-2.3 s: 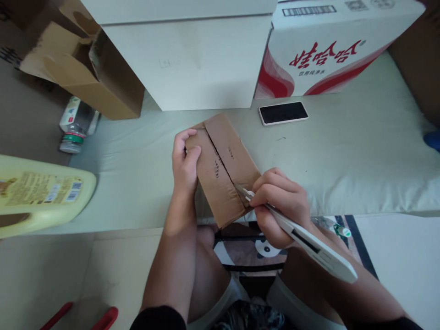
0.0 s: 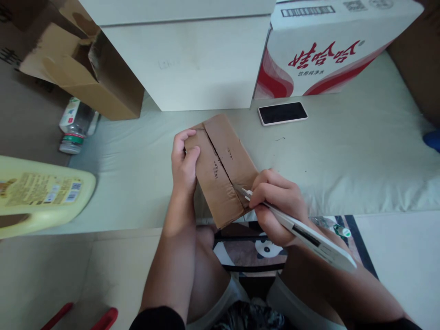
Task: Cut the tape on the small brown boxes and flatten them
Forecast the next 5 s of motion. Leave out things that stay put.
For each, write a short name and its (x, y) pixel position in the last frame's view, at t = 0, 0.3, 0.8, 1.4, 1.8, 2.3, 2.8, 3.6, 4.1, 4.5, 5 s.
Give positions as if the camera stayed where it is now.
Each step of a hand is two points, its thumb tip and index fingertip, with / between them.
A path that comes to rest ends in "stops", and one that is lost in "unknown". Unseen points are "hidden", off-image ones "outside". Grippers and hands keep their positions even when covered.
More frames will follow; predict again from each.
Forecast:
white utility knife: (299, 230) (301, 224) (297, 231) (298, 227) (302, 219) (304, 219) (293, 230) (303, 221) (303, 219) (302, 220) (301, 223)

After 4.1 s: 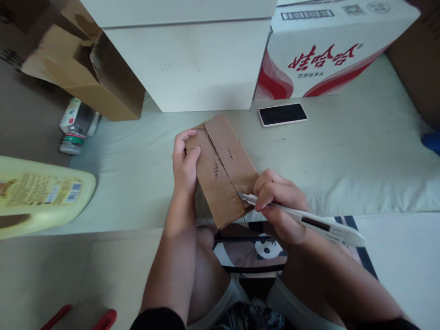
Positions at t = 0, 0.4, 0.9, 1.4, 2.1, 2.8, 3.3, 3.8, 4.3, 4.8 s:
white utility knife: (305, 219) (304, 220) (302, 223) (298, 227) stops

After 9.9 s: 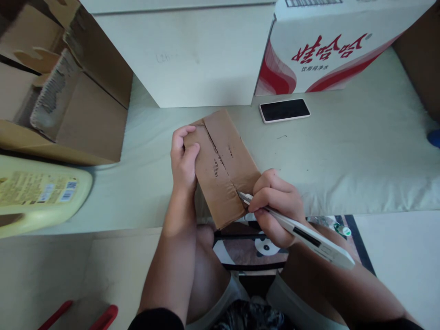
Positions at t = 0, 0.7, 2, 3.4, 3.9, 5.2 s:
white utility knife: (298, 229) (298, 229) (298, 230) (310, 203) (319, 223) (326, 219)
right hand: (257, 206)/(255, 216) (257, 208)/(254, 216) (257, 207)/(255, 216) (285, 197)/(284, 205) (278, 207)/(278, 220) (276, 210)/(286, 224)

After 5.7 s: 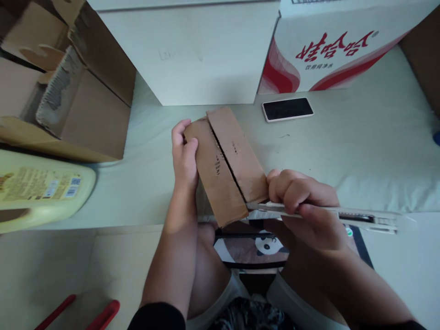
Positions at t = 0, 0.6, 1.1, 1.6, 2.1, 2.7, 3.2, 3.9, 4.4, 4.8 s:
right hand: (297, 208)/(293, 223) (305, 207)/(293, 224) (293, 207)/(294, 221) (290, 205)/(292, 222) (286, 203)/(290, 221) (283, 207)/(288, 224) stops

